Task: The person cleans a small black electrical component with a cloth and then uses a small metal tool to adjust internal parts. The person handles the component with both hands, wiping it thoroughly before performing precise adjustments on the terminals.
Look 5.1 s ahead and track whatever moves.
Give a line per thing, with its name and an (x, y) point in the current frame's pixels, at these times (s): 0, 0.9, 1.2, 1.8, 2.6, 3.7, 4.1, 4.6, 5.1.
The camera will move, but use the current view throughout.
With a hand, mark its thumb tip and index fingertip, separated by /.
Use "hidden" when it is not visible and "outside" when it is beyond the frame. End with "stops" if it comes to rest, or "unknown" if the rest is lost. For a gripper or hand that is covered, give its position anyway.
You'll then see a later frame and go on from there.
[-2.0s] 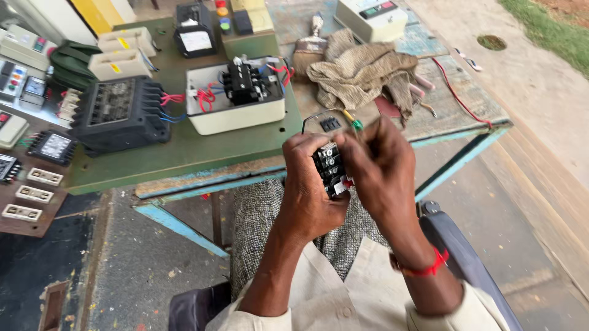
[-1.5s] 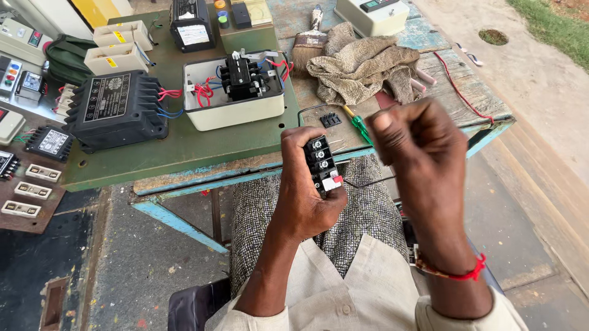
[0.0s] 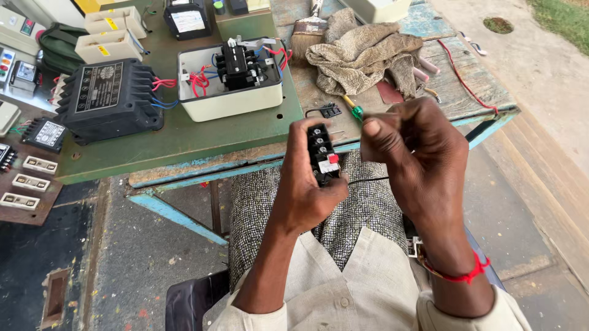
black relay with bent wire leads: (323, 154) (324, 152) (326, 152) (324, 150) (327, 152) (337, 163) stops
small reddish sandpaper piece: (371, 147) (348, 144) (348, 144) (348, 145) (352, 146) hidden hidden hidden hidden
right hand: (369, 128)/(380, 133) (345, 133)/(362, 146) (341, 138)/(358, 148) (345, 133)/(361, 145) (345, 137)/(358, 147) (349, 136)/(365, 147) (352, 130)/(369, 144) stops

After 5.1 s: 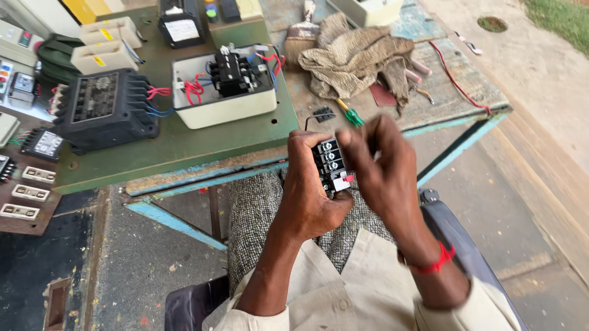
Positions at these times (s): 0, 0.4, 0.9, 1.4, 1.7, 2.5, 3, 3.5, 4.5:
black relay with bent wire leads: (332, 166) (335, 169) (334, 168) (340, 176) (339, 185) (331, 168) (328, 167) stops
small reddish sandpaper piece: hidden hidden (403, 141) (371, 148) (353, 152) (354, 153) (350, 150) (349, 144) (345, 144)
left hand: (341, 187)/(327, 136) (342, 190)/(331, 140) (347, 194)/(337, 128) (312, 148)/(348, 153) (318, 147)/(340, 151) (328, 152)/(335, 143) (324, 144)/(331, 138) (324, 145)/(330, 140) (322, 146)/(326, 145)
right hand: (346, 131)/(359, 145) (345, 129)/(363, 143) (412, 120)/(408, 126) (377, 154)/(378, 152) (360, 158)/(363, 150) (352, 151)/(363, 158) (347, 149)/(360, 157) (344, 145)/(360, 153) (343, 153)/(354, 157)

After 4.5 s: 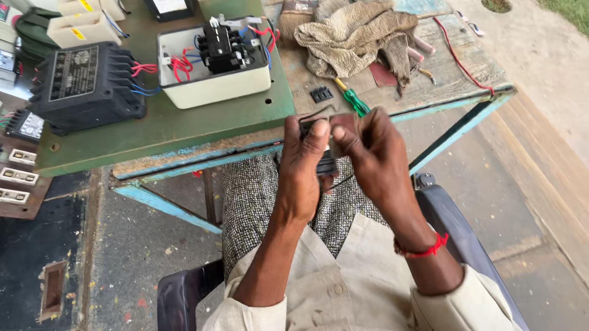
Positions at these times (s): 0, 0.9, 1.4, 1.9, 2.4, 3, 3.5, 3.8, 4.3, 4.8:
black relay with bent wire leads: (321, 148) (319, 145) (318, 143) (319, 151) (326, 156) (327, 153) (322, 150) (317, 147) (320, 147) (337, 152)
small reddish sandpaper piece: (342, 125) (355, 125) (350, 142) (345, 145) (352, 135) (352, 135) (346, 141) (349, 143) (366, 149) (359, 136)
left hand: (318, 127)/(322, 126) (317, 124)/(321, 128) (313, 123)/(320, 127) (319, 123)/(324, 123) (330, 133)/(334, 126) (333, 134)/(328, 122) (324, 129)/(325, 123) (317, 125)/(321, 119) (330, 154)/(325, 108) (352, 185)/(337, 116)
right hand: (340, 134)/(352, 138) (349, 125)/(359, 134) (354, 143)/(360, 151) (343, 140)/(351, 145) (345, 130)/(358, 142) (342, 135)/(355, 146) (336, 140)/(349, 145) (347, 144)/(357, 153) (374, 135)/(365, 142) (359, 126)/(361, 147)

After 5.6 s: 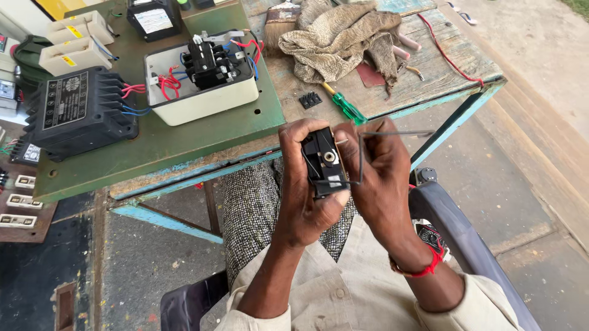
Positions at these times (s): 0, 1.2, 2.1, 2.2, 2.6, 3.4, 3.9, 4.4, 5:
black relay with bent wire leads: (325, 163) (314, 160) (332, 167) (328, 167) (330, 170) (318, 152) (308, 156) (302, 149) (309, 157)
small reddish sandpaper piece: (344, 134) (364, 142) (348, 126) (347, 140) (346, 136) (354, 114) (356, 134) (346, 162) (337, 158)
left hand: (343, 195)/(320, 124) (335, 190)/(312, 124) (352, 198)/(324, 131) (351, 197)/(323, 131) (353, 198)/(325, 134) (335, 179)/(317, 119) (288, 147)/(298, 110) (268, 134)/(301, 124) (278, 135)/(311, 137)
right hand: (342, 140)/(351, 142) (363, 145)/(369, 156) (347, 131)/(364, 144) (342, 138)/(357, 150) (344, 132)/(358, 145) (349, 117)/(362, 129) (361, 130)/(360, 133) (356, 155)/(358, 154) (338, 160)/(354, 159)

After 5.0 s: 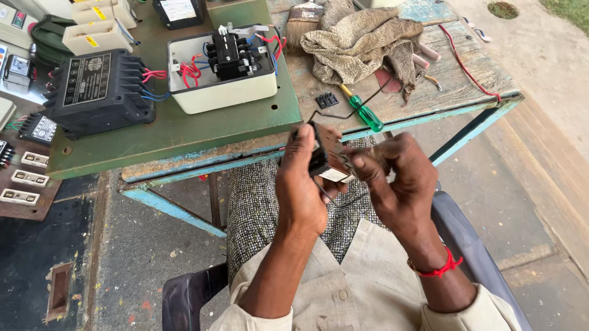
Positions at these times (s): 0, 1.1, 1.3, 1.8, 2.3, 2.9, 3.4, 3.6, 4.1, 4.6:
small reddish sandpaper piece: (354, 156) (350, 154) (354, 148) (356, 146) (361, 143) (374, 170) (361, 174) (360, 176) (368, 177) (359, 177)
left hand: (299, 129)/(330, 134) (301, 129)/(318, 139) (302, 130)/(321, 138) (304, 129)/(323, 135) (311, 130)/(328, 136) (298, 129)/(325, 128) (302, 132)/(328, 132) (304, 130)/(330, 134) (307, 130)/(334, 135) (302, 130)/(325, 136)
right hand: (355, 159)/(371, 158) (354, 159)/(368, 161) (357, 159)/(370, 162) (362, 159)/(371, 161) (358, 155)/(373, 161) (384, 161)/(376, 159) (371, 171)/(366, 164) (370, 174)/(367, 166) (375, 172)/(372, 168) (369, 174)/(365, 169)

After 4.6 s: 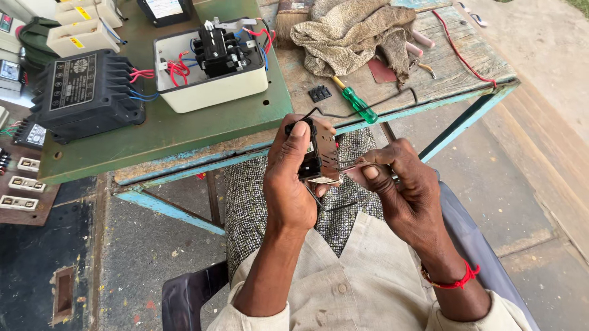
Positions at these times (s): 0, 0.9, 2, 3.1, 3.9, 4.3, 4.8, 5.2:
black relay with bent wire leads: (319, 152) (325, 151) (328, 153) (330, 143) (328, 148) stops
small reddish sandpaper piece: (356, 173) (349, 180) (350, 183) (351, 179) (347, 181) stops
left hand: (296, 126)/(320, 131) (331, 140)/(339, 135) (337, 144)/(340, 141) (340, 141)/(338, 137) (336, 145)/(336, 138) stops
right hand: (366, 169)/(362, 164) (358, 183)/(348, 172) (359, 181)/(358, 176) (359, 179)/(358, 179) (355, 179)/(355, 176) (361, 182)/(358, 179) (360, 181)/(357, 180) (359, 187)/(353, 185)

